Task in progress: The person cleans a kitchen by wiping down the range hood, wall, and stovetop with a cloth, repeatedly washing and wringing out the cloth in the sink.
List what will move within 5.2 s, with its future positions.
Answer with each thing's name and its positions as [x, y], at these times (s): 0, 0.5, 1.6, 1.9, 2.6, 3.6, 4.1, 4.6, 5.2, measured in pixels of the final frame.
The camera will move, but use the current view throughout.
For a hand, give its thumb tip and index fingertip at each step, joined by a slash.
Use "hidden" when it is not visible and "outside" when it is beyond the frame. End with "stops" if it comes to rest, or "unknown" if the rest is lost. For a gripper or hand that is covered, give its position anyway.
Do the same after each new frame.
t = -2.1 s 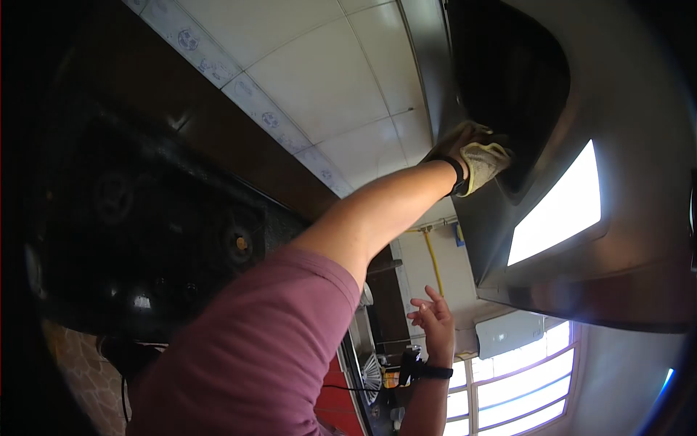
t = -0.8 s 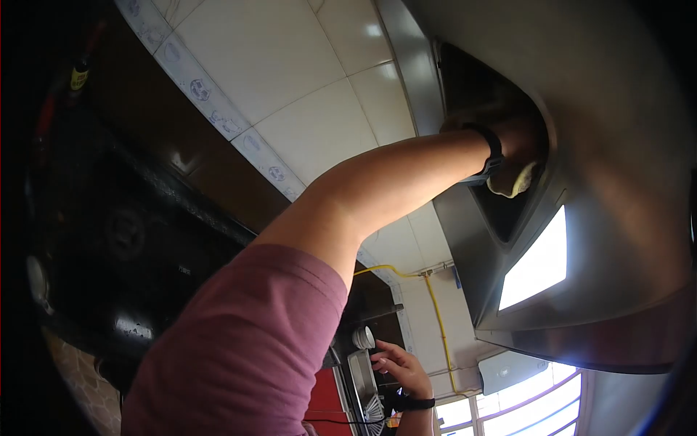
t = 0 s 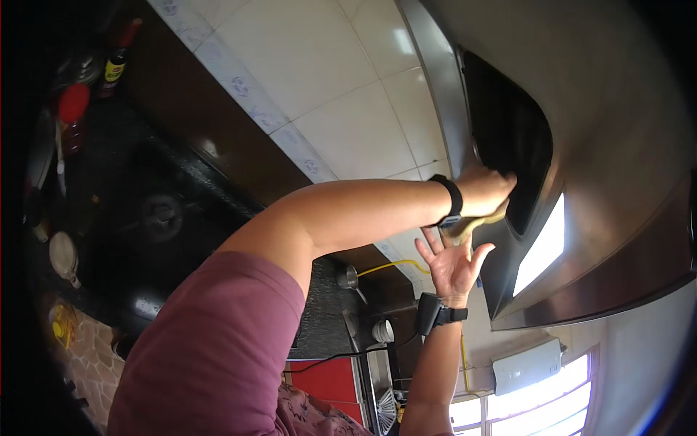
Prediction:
yellowish-brown cleaning cloth: [479, 218] [464, 199] [510, 164] [523, 127] [501, 132] [511, 111] [489, 117] [469, 76] [472, 78]
left hand: [505, 193]/[499, 186] [368, 214]/[370, 201] [188, 291]/[192, 296] [180, 300]/[184, 303] [158, 318]/[163, 321] [153, 323]/[157, 326] [172, 289]/[175, 292] [175, 267]/[179, 274] [178, 264]/[181, 269]
right hand: [488, 241]/[464, 215] [487, 201]/[482, 190] [525, 158]/[533, 154] [528, 131]/[533, 126] [530, 150]/[526, 134] [518, 129]/[519, 115] [501, 107]/[496, 102] [474, 68]/[469, 67] [482, 77]/[480, 80]

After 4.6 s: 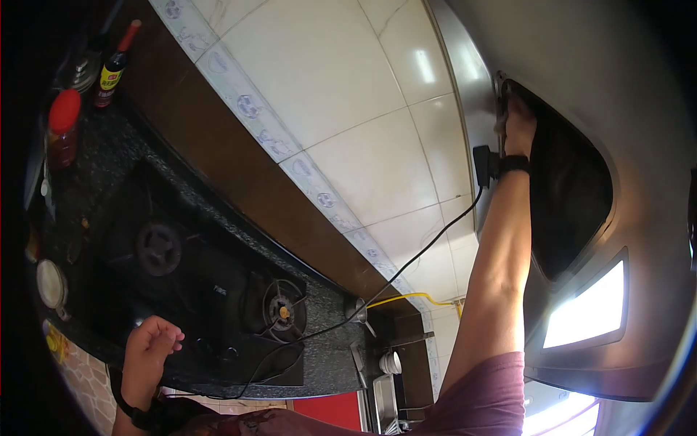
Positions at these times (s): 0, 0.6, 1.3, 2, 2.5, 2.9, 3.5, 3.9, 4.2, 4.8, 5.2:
yellowish-brown cleaning cloth: [505, 107] [506, 109] [509, 143] [530, 176] [530, 151] [530, 121] [534, 128] [528, 129] [532, 155] [530, 147] [520, 174]
left hand: [171, 328]/[176, 335] [174, 320]/[179, 325] [176, 325]/[181, 331] [180, 327]/[183, 331] [190, 333]/[193, 335] [210, 331]/[212, 336] [199, 335]/[200, 339] [237, 344]/[237, 348] [225, 339]/[226, 344] [217, 345]/[219, 351] [246, 316]/[246, 323]
right hand: [512, 98]/[504, 97] [517, 108]/[513, 111] [511, 136]/[507, 135] [527, 175]/[530, 169] [529, 152]/[541, 134] [525, 138]/[533, 115] [525, 128]/[536, 116] [527, 129]/[535, 110] [531, 154]/[533, 137] [532, 142]/[537, 129] [528, 161]/[532, 145]

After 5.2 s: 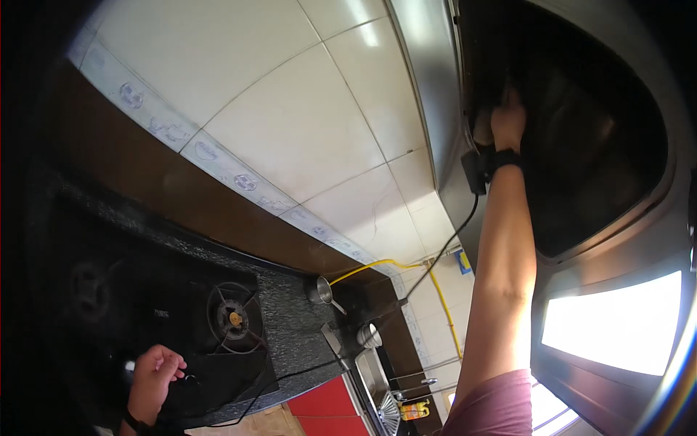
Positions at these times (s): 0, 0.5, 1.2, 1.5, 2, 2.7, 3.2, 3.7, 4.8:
yellowish-brown cleaning cloth: [490, 118] [478, 137] [209, 324] [317, 320] [536, 189] [556, 164] hidden hidden hidden
left hand: [174, 357]/[177, 364] [184, 358]/[186, 361] [159, 363]/[203, 298] [329, 330]/[338, 306] [546, 198]/[542, 181] [576, 167]/[577, 166] [585, 152]/[593, 147] [602, 119]/[608, 124] [588, 141]/[587, 131]
right hand: [499, 101]/[503, 81] [496, 159]/[522, 132] [297, 285]/[297, 279] [363, 378]/[384, 339] outside outside outside outside outside

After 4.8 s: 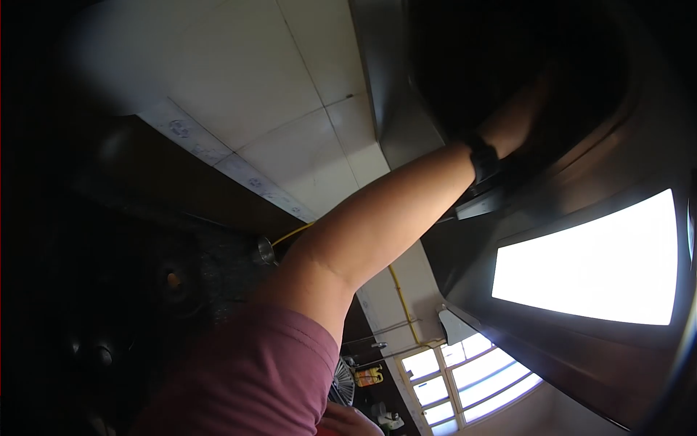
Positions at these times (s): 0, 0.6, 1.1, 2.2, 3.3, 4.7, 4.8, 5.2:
yellowish-brown cleaning cloth: hidden hidden [481, 154] [337, 382] [339, 419] [369, 370] [368, 364] [350, 344]
left hand: [542, 77]/[542, 76] [532, 79]/[539, 96] [478, 95]/[478, 105] [331, 355]/[345, 364] [186, 319]/[180, 315] [297, 359]/[291, 357] [325, 356]/[317, 354] [345, 334]/[343, 337]
right hand: [323, 423]/[313, 405] [313, 420]/[304, 409] [292, 407]/[281, 387] [361, 385]/[349, 375] [359, 414]/[353, 411] [375, 370]/[371, 367] [374, 365]/[371, 361] [365, 344]/[359, 343]

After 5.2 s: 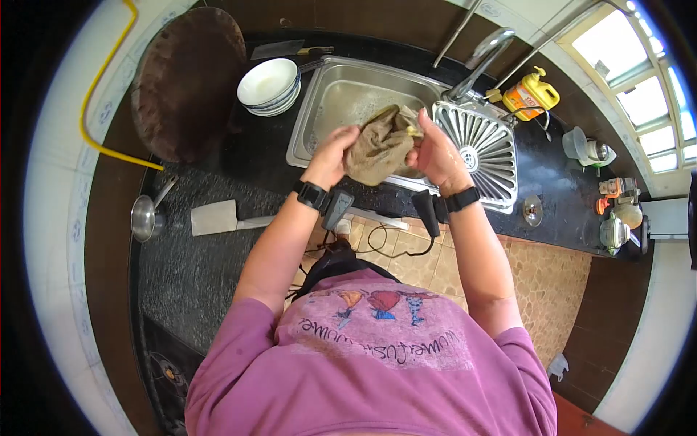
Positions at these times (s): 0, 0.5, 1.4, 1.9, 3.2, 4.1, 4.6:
yellowish-brown cleaning cloth: [382, 144] [367, 125] [360, 137] [387, 138] [372, 146] [391, 133] [371, 142]
left hand: [352, 121]/[366, 124] [346, 115]/[332, 117] [333, 134]/[327, 135] [393, 123]/[392, 126] [362, 131]/[350, 126] [396, 121]/[392, 122] [355, 132]/[346, 130]
right hand: [423, 112]/[406, 122] [384, 138]/[389, 136] [382, 147]/[383, 151] [391, 131]/[377, 134] [395, 133]/[393, 144] [396, 126]/[386, 133] [390, 136]/[386, 141]

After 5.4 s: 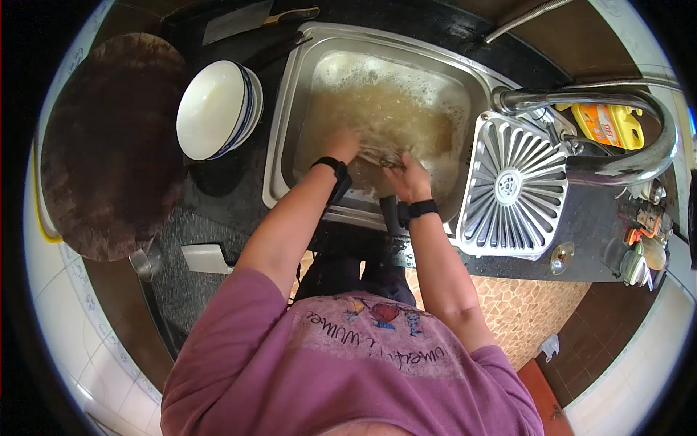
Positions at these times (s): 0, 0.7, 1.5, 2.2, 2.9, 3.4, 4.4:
yellowish-brown cleaning cloth: [380, 152] [388, 158] [402, 163] [394, 156] [401, 164] stops
left hand: [361, 133]/[352, 129] [387, 142]/[379, 131] [409, 146]/[410, 143] [384, 140]/[374, 133] [402, 140]/[415, 158] [409, 160]/[399, 171] [406, 157]/[398, 171]
right hand: [407, 147]/[402, 149] [402, 146]/[399, 141] [413, 148]/[403, 142] [410, 147]/[402, 142] [434, 156]/[403, 150] [423, 131]/[418, 132] [427, 136]/[418, 128]

